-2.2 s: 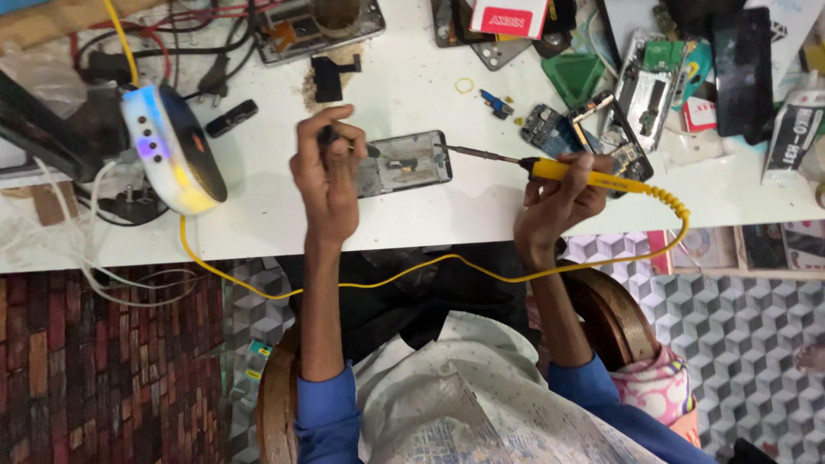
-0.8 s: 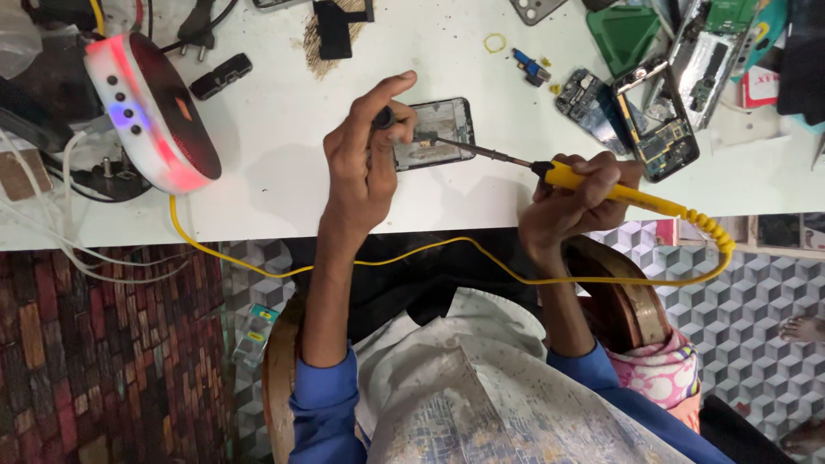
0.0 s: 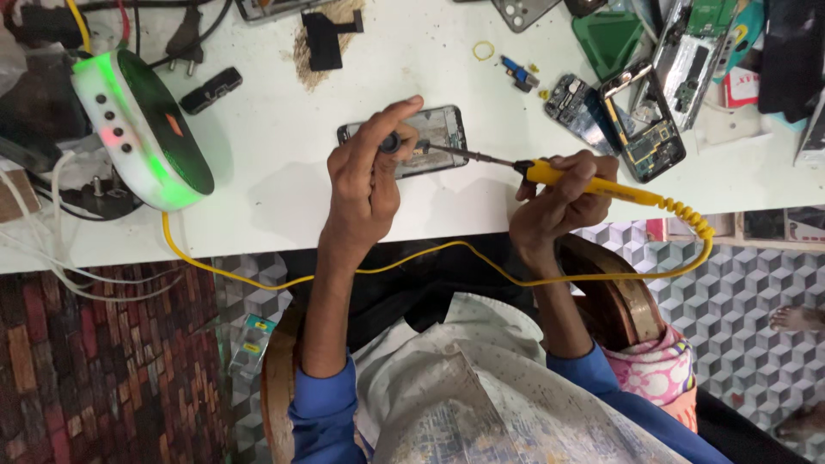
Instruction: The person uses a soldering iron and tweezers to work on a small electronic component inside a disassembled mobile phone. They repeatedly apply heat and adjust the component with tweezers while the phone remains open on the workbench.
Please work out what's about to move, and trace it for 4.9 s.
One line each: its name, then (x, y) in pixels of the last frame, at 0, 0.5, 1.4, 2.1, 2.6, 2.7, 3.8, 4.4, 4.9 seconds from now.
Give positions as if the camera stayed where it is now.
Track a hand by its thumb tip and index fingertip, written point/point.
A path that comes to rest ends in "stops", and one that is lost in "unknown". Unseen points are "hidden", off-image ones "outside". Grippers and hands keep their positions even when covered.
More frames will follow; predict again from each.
yellow soldering iron: (562, 177) (560, 184) (516, 131) (535, 138) (589, 126) (590, 63) outside outside (628, 136)
small black-handled precision tool: (389, 143) (390, 148) (381, 136) (370, 129) (375, 130) (378, 132) (380, 123) (383, 127) (379, 132)
left hand: (399, 136)/(413, 98) (393, 150)/(416, 103) (388, 129)/(406, 91) (384, 127)/(391, 81) (385, 125)/(395, 81) (387, 127)/(398, 78) (393, 120)/(399, 71) (397, 125)/(404, 74) (380, 128)/(395, 83)
right hand: (592, 165)/(565, 169) (582, 164)/(563, 173) (481, 152)/(492, 145) (501, 149)/(494, 114) (575, 107)/(592, 106) (580, 57)/(598, 45) outside outside (662, 122)/(637, 124)

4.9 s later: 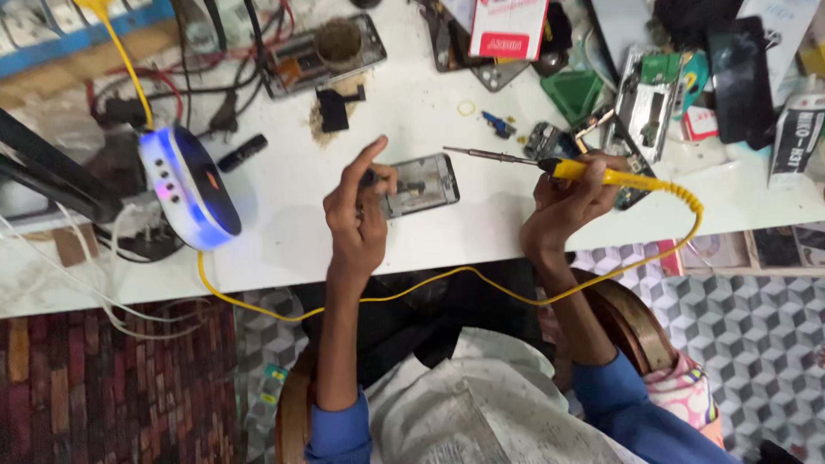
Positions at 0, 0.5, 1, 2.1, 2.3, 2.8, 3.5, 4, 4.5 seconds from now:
yellow soldering iron: (583, 173) (547, 201) (539, 207) (541, 204) (542, 203) (537, 202) stops
right hand: (607, 159)/(589, 163) (557, 190)/(551, 191) (546, 196)/(545, 197) (551, 193)/(544, 197) (550, 190)/(541, 193) (545, 190)/(537, 194) (543, 189)/(533, 196) stops

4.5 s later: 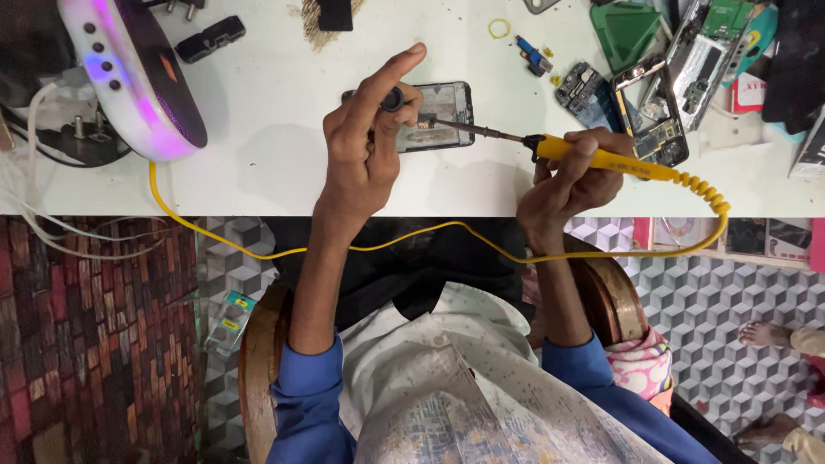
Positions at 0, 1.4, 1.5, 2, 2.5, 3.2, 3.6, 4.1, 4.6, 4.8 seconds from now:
yellow soldering iron: (576, 153) (571, 163) (552, 146) (551, 112) (543, 100) (532, 86) (524, 74) (640, 69) outside outside
small black-handled precision tool: (392, 99) (393, 101) (395, 102) (403, 104) (399, 104) (396, 103) (400, 98) (411, 110) (405, 100) (409, 101)
left hand: (405, 98)/(415, 50) (391, 107)/(418, 47) (396, 106)/(420, 52) (408, 102)/(432, 54) (399, 108)/(424, 58) (408, 104)/(420, 58) (396, 110)/(425, 52) (417, 111)/(437, 65) (407, 103)/(428, 49) (414, 102)/(433, 51)
right hand: (595, 138)/(577, 143) (561, 133)/(564, 143) (540, 120)/(545, 138) (514, 94)/(524, 110) (500, 88)/(511, 101) (478, 87)/(502, 83) (490, 81)/(496, 83) (651, 77)/(636, 47) outside outside

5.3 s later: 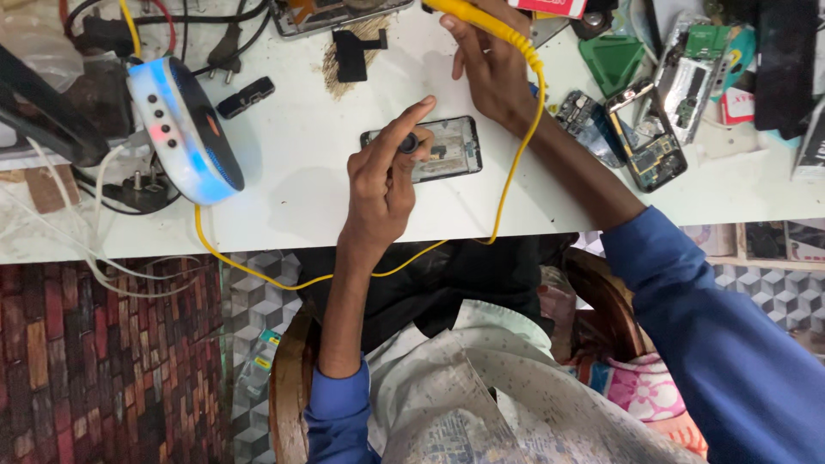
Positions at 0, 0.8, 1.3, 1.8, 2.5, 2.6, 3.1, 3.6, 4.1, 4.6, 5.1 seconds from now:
yellow soldering iron: (467, 12) (624, 73) (591, 171) (568, 183) (562, 183) (561, 183) (561, 183) (563, 184) (560, 184) (550, 187) (552, 126)
small black-handled precision tool: (407, 143) (403, 146) (392, 143) (391, 145) (388, 146) (388, 147) (387, 147) (388, 147) (388, 146) (399, 151) (411, 154)
left hand: (413, 139)/(425, 98) (398, 153)/(420, 103) (396, 147)/(407, 105) (399, 144)/(405, 105) (398, 148)/(401, 112) (399, 148)/(400, 112) (397, 148)/(399, 110) (396, 149)/(401, 110) (395, 149)/(400, 113) (400, 147)/(413, 112) (408, 163)/(432, 110)
right hand: (445, 21)/(448, 5) (640, 72)/(616, 55) (610, 164)/(592, 164) (580, 174)/(565, 174) (577, 175)/(562, 173) (576, 175)/(561, 174) (573, 171)/(560, 173) (578, 177)/(563, 172) (575, 175)/(562, 170) (536, 173)/(547, 172) (520, 129)/(531, 122)

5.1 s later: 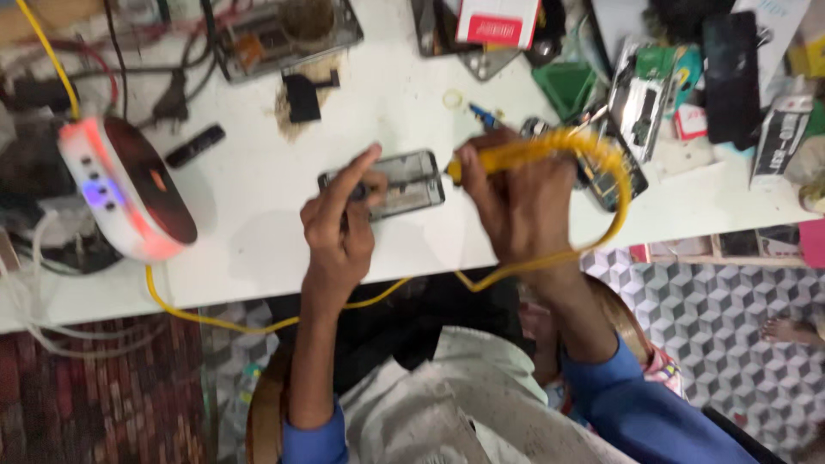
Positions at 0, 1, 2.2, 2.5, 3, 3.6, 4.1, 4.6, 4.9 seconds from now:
yellow soldering iron: (492, 159) (466, 141) (474, 143) (473, 146) (469, 154) (462, 147) (477, 161) (556, 137) (583, 154)
left hand: (356, 198)/(372, 146) (357, 189)/(371, 157) (361, 192)/(378, 145) (365, 186)/(382, 144) (361, 184)/(376, 141) (368, 187)/(385, 143) (366, 188)/(384, 150) (362, 188)/(378, 148) (369, 181)/(377, 146)
right hand: (460, 163)/(471, 156) (435, 158)/(445, 150) (434, 158)/(445, 148) (434, 159)/(448, 155) (437, 171)/(441, 163) (424, 168)/(433, 148) (426, 169)/(452, 155) (561, 135)/(555, 125) (605, 138)/(585, 136)

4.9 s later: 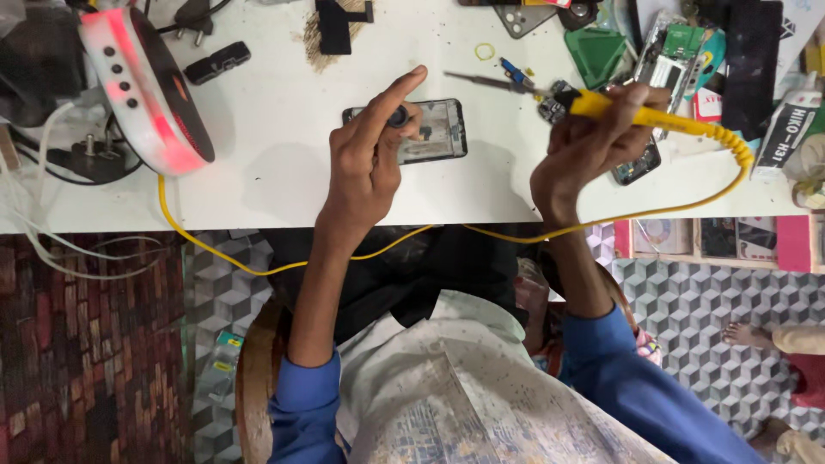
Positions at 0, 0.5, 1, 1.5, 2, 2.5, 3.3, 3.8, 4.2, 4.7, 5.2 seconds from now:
yellow soldering iron: (612, 111) (569, 155) (558, 158) (556, 160) (558, 159) (557, 159) (547, 161) (512, 133) (504, 131) (505, 110) (584, 150)
small black-handled precision tool: (397, 116) (390, 122) (381, 118) (380, 123) (381, 125) (379, 124) (378, 124) (381, 122) (380, 118) (379, 118) (371, 134)
left hand: (396, 118)/(414, 75) (386, 123)/(408, 76) (389, 120)/(399, 75) (386, 121)/(398, 80) (390, 121)/(397, 82) (390, 126)/(397, 83) (391, 124)/(391, 86) (395, 122)/(394, 86) (392, 119)/(397, 82) (385, 119)/(390, 78) (383, 122)/(394, 95)
right hand: (638, 93)/(616, 93) (595, 142)/(573, 143) (574, 154)/(557, 155) (576, 151)/(555, 156) (575, 151)/(556, 153) (574, 156)/(554, 157) (560, 141)/(548, 147) (491, 109)/(494, 118) (472, 110)/(479, 121) (479, 83)/(485, 99) (610, 132)/(581, 139)

